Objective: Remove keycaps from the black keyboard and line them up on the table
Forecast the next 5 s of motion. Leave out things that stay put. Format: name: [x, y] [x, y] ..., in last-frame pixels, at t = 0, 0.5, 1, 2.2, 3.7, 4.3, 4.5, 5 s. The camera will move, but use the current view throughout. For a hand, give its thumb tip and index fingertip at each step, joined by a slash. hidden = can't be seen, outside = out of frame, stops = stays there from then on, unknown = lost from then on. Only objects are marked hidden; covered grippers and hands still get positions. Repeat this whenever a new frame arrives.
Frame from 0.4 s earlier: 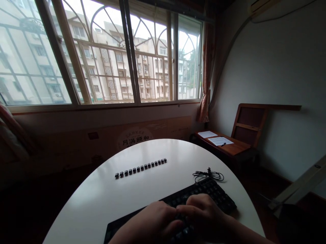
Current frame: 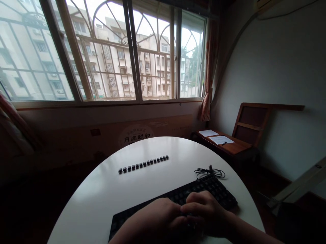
metal keycap puller: hidden hidden hidden hidden [209, 168] [205, 170] [206, 173] [204, 183]
black keycap: [179, 179] [181, 175] [173, 157] stops
left hand: [190, 221]/[186, 232] [153, 187]/[143, 199] [154, 197]/[145, 203] [153, 196]/[144, 200] [155, 193]/[144, 198] stops
right hand: [186, 220]/[183, 212] [184, 178]/[180, 176] [173, 159]/[172, 158] [172, 160]/[170, 158] [203, 165]/[202, 170] [200, 168]/[199, 172] [200, 172]/[199, 176] unknown

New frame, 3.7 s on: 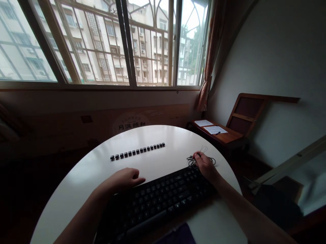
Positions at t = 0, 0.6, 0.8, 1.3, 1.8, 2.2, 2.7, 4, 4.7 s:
metal keycap puller: [200, 157] [197, 159] [196, 161] [194, 171] [189, 189] [182, 191] [206, 173] hidden hidden
black keycap: hidden hidden hidden hidden [171, 182] [167, 180] hidden [169, 145] [167, 145]
left hand: [145, 180]/[134, 184] [144, 180]/[134, 184] [144, 180]/[135, 184] [144, 179]/[135, 184] [168, 185]/[164, 180] [167, 188]/[163, 190] [165, 187]/[165, 190] [141, 171]/[136, 184] [141, 171]/[136, 184]
right hand: [195, 154]/[194, 159] [192, 157]/[190, 161] [192, 160]/[190, 165] unknown

